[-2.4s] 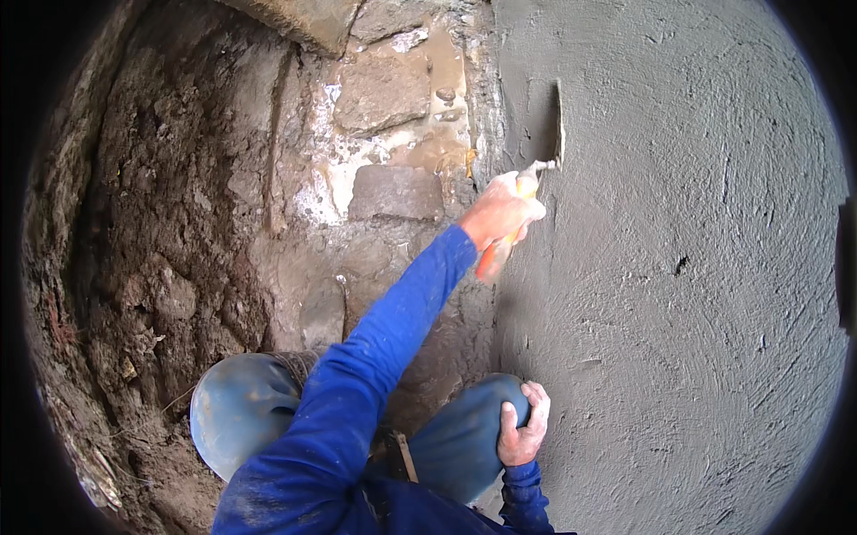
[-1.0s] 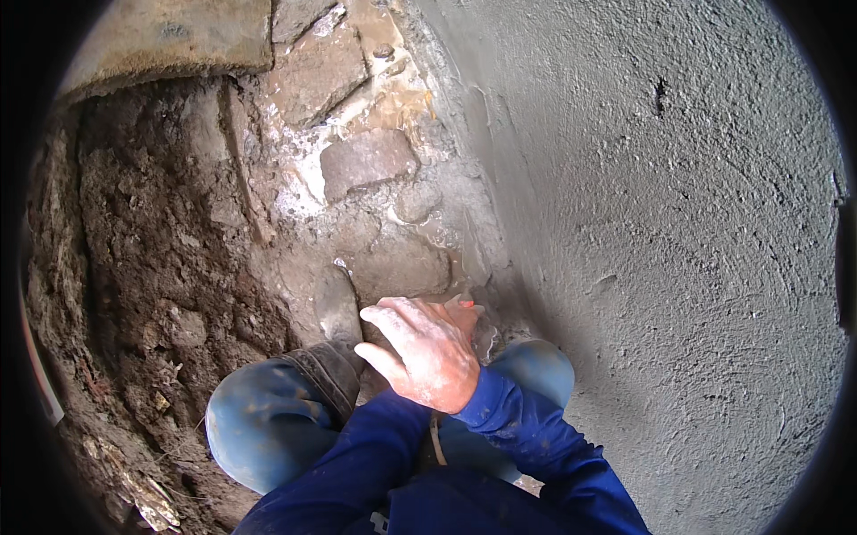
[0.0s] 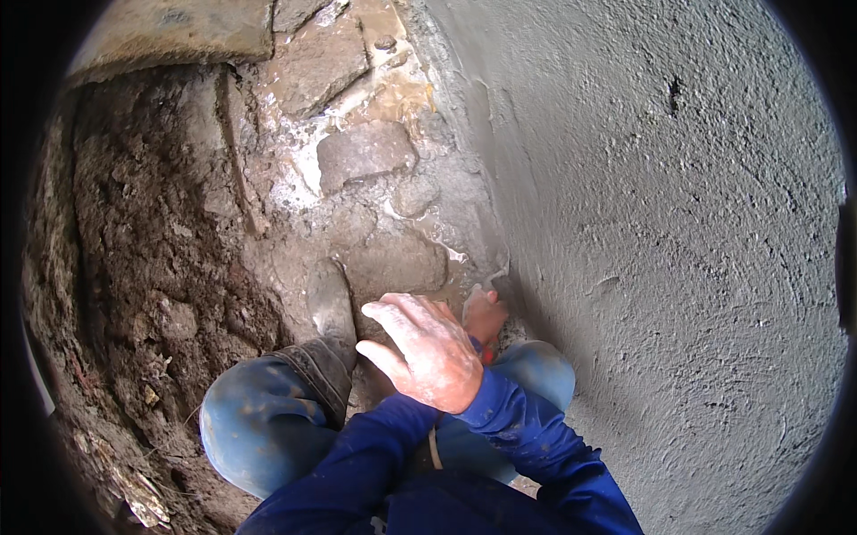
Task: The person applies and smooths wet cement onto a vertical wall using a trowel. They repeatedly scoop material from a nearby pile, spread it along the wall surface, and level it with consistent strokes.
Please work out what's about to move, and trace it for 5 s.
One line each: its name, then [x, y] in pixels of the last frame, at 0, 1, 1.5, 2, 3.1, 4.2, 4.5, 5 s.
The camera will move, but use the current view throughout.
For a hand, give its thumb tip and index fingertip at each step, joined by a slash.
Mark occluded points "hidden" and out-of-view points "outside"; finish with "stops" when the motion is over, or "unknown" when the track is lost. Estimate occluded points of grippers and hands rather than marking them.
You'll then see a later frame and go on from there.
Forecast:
trowel with orange handle: [499, 273] [501, 267] [505, 248] [480, 258] [500, 220] [571, 270] [460, 239] [469, 223]
left hand: [498, 304]/[486, 301] [502, 304]/[493, 304] [511, 288]/[500, 285] [488, 287]/[478, 272] [508, 257]/[498, 245] [531, 287]/[525, 265] [480, 263]/[468, 249] [484, 247]/[474, 244]
right hand: [369, 347]/[374, 306] [356, 346]/[356, 309] [371, 354]/[369, 314] [376, 353]/[376, 314] [391, 341]/[397, 307] [376, 345]/[377, 311] [380, 337]/[384, 306] [399, 333]/[406, 303]

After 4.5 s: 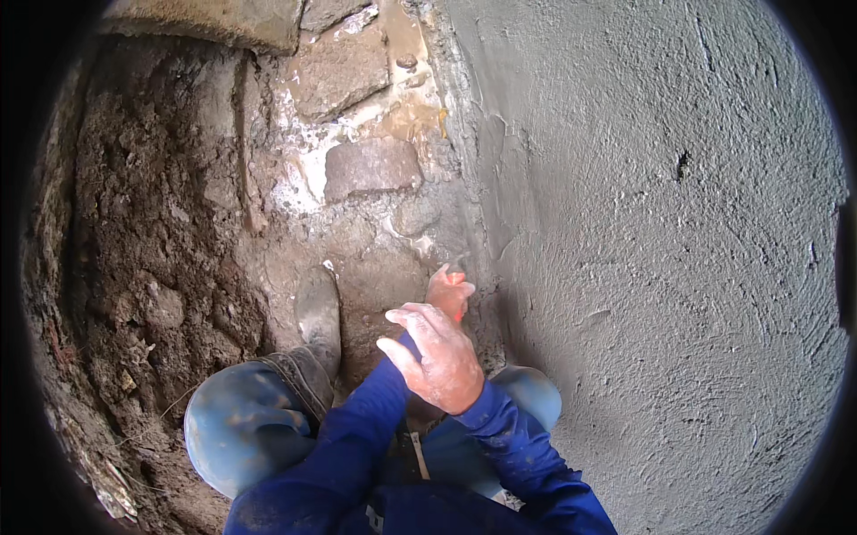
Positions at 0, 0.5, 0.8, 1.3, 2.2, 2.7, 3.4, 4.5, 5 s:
trowel with orange handle: [458, 259] [468, 246] [475, 239] [569, 233] [629, 271] [477, 165] [467, 113] [445, 86] [468, 71]
left hand: [474, 285]/[463, 271] [479, 270]/[470, 266] [478, 280]/[471, 273] [538, 278]/[535, 241] [556, 311]/[552, 294] [482, 221]/[473, 199] [474, 146]/[468, 145] [455, 113]/[451, 113] [468, 92]/[465, 98]
right hand: [386, 343]/[395, 314] [405, 342]/[416, 313] [399, 341]/[410, 313] [417, 426]/[398, 401] [420, 474]/[385, 460] [408, 443]/[371, 425] [441, 408]/[407, 383] [459, 366]/[428, 344] [475, 386]/[443, 360]

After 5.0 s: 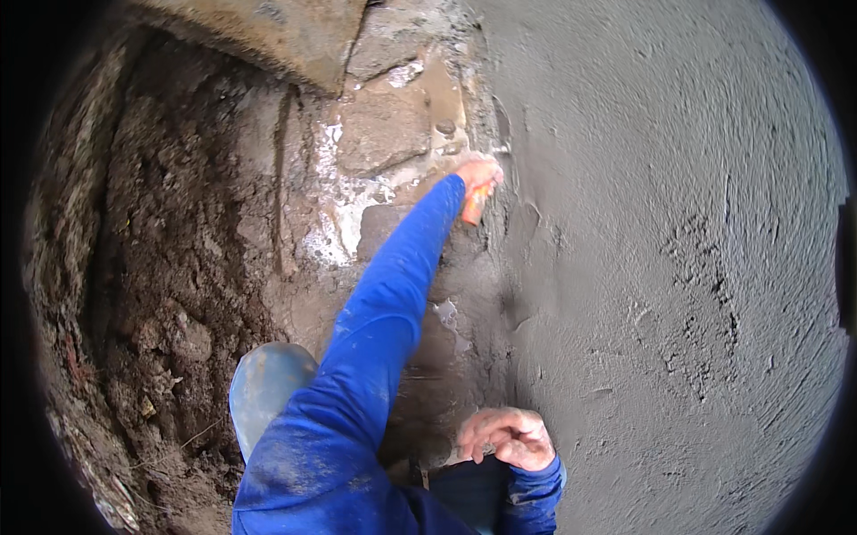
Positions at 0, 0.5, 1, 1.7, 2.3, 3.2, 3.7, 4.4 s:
trowel with orange handle: [498, 150] [462, 139] [501, 127] [487, 237] [485, 255] [480, 275] [503, 280] [513, 234]
left hand: [496, 170]/[493, 177] [472, 169]/[469, 170] [505, 158]/[500, 161] [489, 265]/[482, 253] [480, 282]/[470, 265] [478, 297]/[470, 299] [501, 312]/[493, 305] [517, 254]/[510, 255]
right hand: [500, 451]/[474, 430] [491, 434]/[469, 414] [500, 433]/[479, 412] [452, 447]/[425, 426] [455, 469]/[428, 455] [455, 483]/[427, 470] [453, 482]/[428, 472] [449, 480]/[422, 462]

